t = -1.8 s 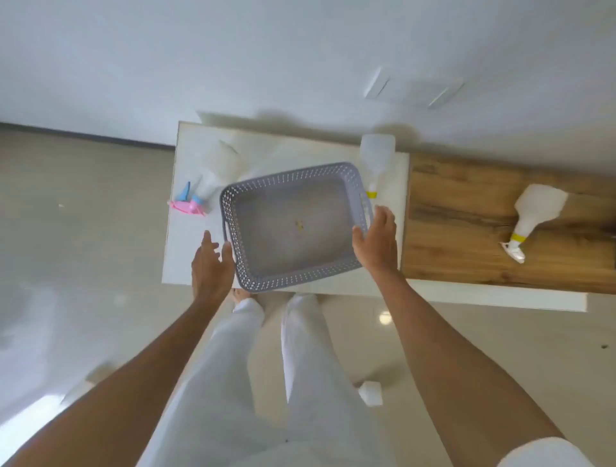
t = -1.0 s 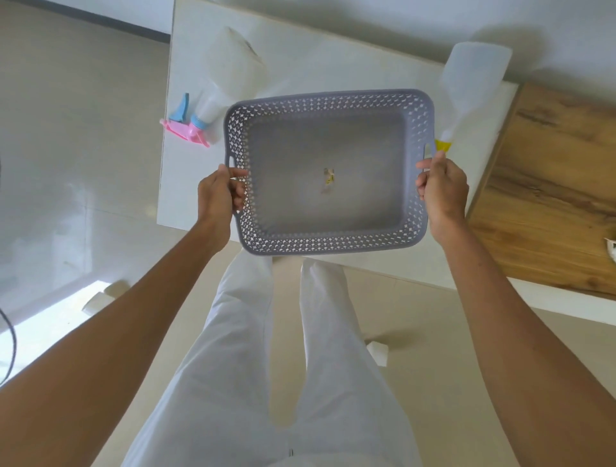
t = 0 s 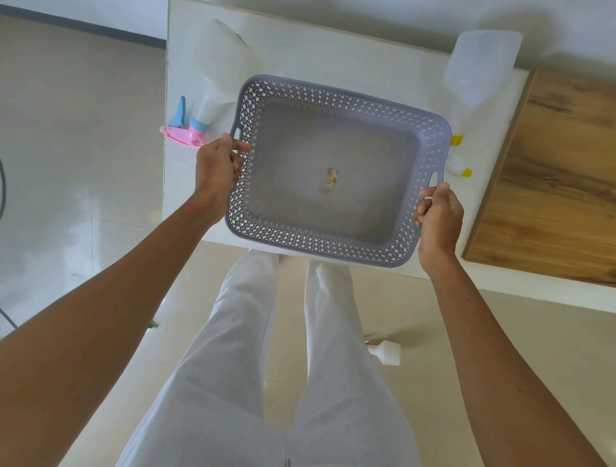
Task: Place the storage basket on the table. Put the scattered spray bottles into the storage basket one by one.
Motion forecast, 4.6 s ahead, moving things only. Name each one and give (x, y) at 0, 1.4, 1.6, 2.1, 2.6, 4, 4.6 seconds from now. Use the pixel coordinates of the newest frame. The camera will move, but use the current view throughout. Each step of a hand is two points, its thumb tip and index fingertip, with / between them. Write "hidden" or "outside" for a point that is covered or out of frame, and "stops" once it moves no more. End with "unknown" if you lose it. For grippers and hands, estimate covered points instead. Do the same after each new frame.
spray bottle with pink head and blue trigger: (217, 82) (100, 22) (204, 52) (274, 116) (266, 113) hidden (280, 123)
spray bottle with yellow nozzle and collar: (476, 82) (476, 82) (476, 82) (476, 82) (476, 82) (490, 90) (381, 231)
left hand: (226, 138)/(251, 151) (99, 150)/(90, 137) (222, 133)/(164, 70) (279, 138)/(254, 114) (269, 133)/(250, 116) (461, 78)/(535, 49) (381, 273)/(362, 185)
right hand: (444, 187)/(419, 198) (86, 28)/(95, 16) (185, 54)/(213, 32) (282, 129)/(281, 112) (277, 129)/(273, 111) (587, 188)/(591, 172) (391, 226)/(411, 197)

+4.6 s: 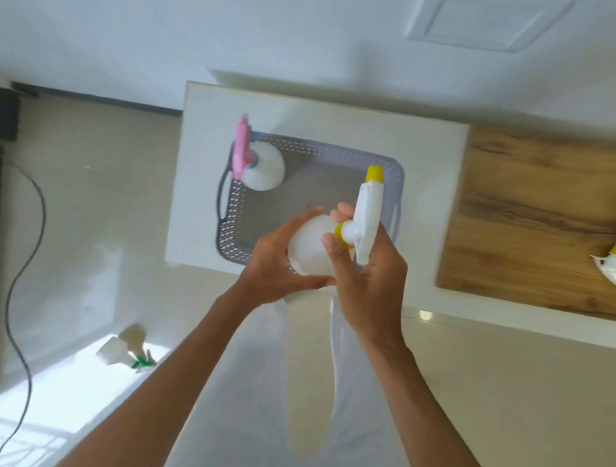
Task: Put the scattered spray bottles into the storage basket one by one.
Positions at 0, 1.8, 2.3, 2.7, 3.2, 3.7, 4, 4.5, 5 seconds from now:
spray bottle with yellow nozzle and collar: (327, 241) (248, 228) stops
spray bottle with white head and yellow collar: (606, 265) (606, 265) (606, 265) outside outside (386, 238) (324, 206) (321, 177) (321, 177)
left hand: (335, 280)/(319, 208) (235, 304)/(248, 290) unknown
right hand: (328, 232)/(341, 208) (339, 282)/(358, 256) outside outside outside (392, 241)/(404, 222) (314, 215)/(326, 200) (311, 181)/(324, 170) (306, 186)/(328, 170)

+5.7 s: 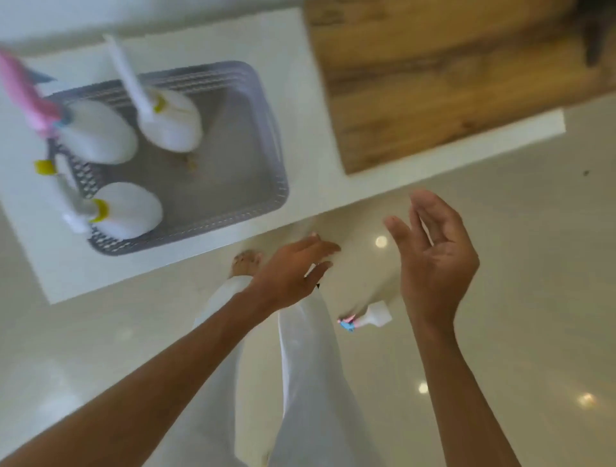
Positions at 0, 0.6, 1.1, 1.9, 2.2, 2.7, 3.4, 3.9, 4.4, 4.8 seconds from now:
spray bottle with blue head and pink trigger: (371, 316) (371, 316) (367, 318) (420, 375) (436, 375) (245, 233) (188, 184) (195, 189) stops
left hand: (328, 262)/(337, 249) (391, 315)/(402, 326) (375, 307)/(375, 319) (409, 403)/(409, 350) (412, 372)/(408, 346) (267, 278)/(207, 211) (193, 190)/(170, 185) (200, 196)/(170, 186) (208, 268)/(155, 254) outside
right hand: (400, 227)/(426, 207) (450, 410)/(470, 415) (406, 389)/(414, 392) (455, 379)/(467, 366) (505, 380)/(494, 339) (229, 233)/(247, 201) (167, 187)/(182, 168) (177, 199)/(191, 182) (213, 226)/(230, 190) (117, 378)/(108, 355)

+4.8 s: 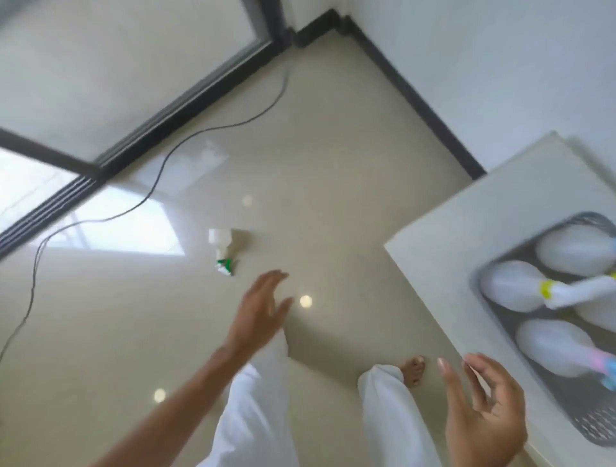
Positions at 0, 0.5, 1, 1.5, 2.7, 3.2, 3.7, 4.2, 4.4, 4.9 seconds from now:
spray bottle with green trigger and collar: (221, 247) (221, 247) (221, 247) (220, 222) outside outside outside outside outside outside
left hand: (276, 296)/(273, 275) (182, 248)/(181, 234) (215, 234)/(234, 239) (209, 237)/(215, 210) outside outside outside outside outside outside
right hand: (433, 355)/(463, 351) (303, 271)/(323, 264) (316, 247)/(322, 242) (297, 243)/(302, 235) outside outside outside outside outside outside

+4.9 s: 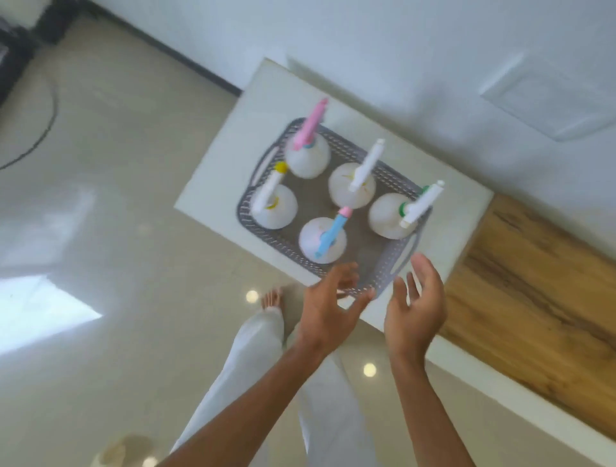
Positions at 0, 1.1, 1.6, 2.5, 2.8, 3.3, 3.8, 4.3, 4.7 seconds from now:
spray bottle with yellow trigger and blue nozzle: hidden outside outside outside outside outside (380, 322) (374, 272) (370, 268)
left hand: (374, 290)/(357, 267) outside (84, 463)/outside outside outside outside (379, 374)/(359, 287) (375, 292)/(356, 249) (368, 283)/(353, 243)
right hand: (399, 282)/(415, 257) outside (27, 406)/(18, 406) outside outside outside (378, 340)/(408, 335) (376, 275)/(393, 267) (372, 273)/(388, 266)

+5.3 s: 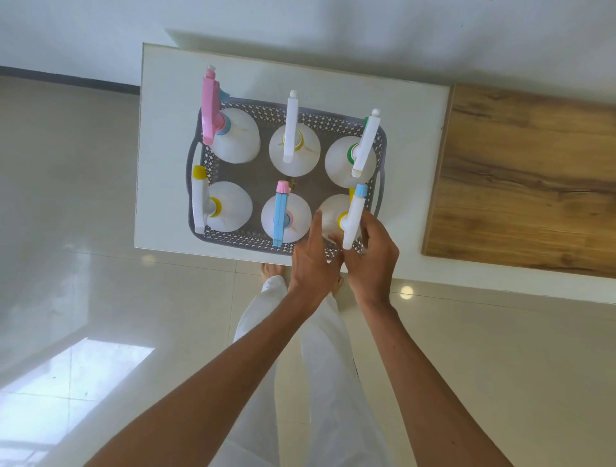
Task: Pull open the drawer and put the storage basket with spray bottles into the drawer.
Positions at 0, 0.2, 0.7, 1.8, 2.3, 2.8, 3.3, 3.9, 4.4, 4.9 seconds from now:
white drawer: (277, 254) (277, 254) (277, 254) (278, 232) (288, 272) (271, 310) (279, 312) (265, 330) stops
left hand: (340, 252)/(321, 216) (319, 279)/(314, 267) (164, 277)/(163, 270) (233, 247)/(254, 242) (237, 312)/(244, 311) (218, 385)/(214, 373) (214, 403)/(215, 389) (197, 352)/(197, 334) (160, 189)/(166, 190) (180, 172)/(198, 172)
right hand: (338, 233)/(358, 210) (356, 260)/(376, 243) (357, 305)/(361, 299) (320, 256)/(306, 254) (286, 324)/(281, 327) (285, 387)/(281, 372) (290, 416)/(279, 397) (282, 376)/(291, 360) (380, 218)/(380, 219) (378, 199)/(367, 203)

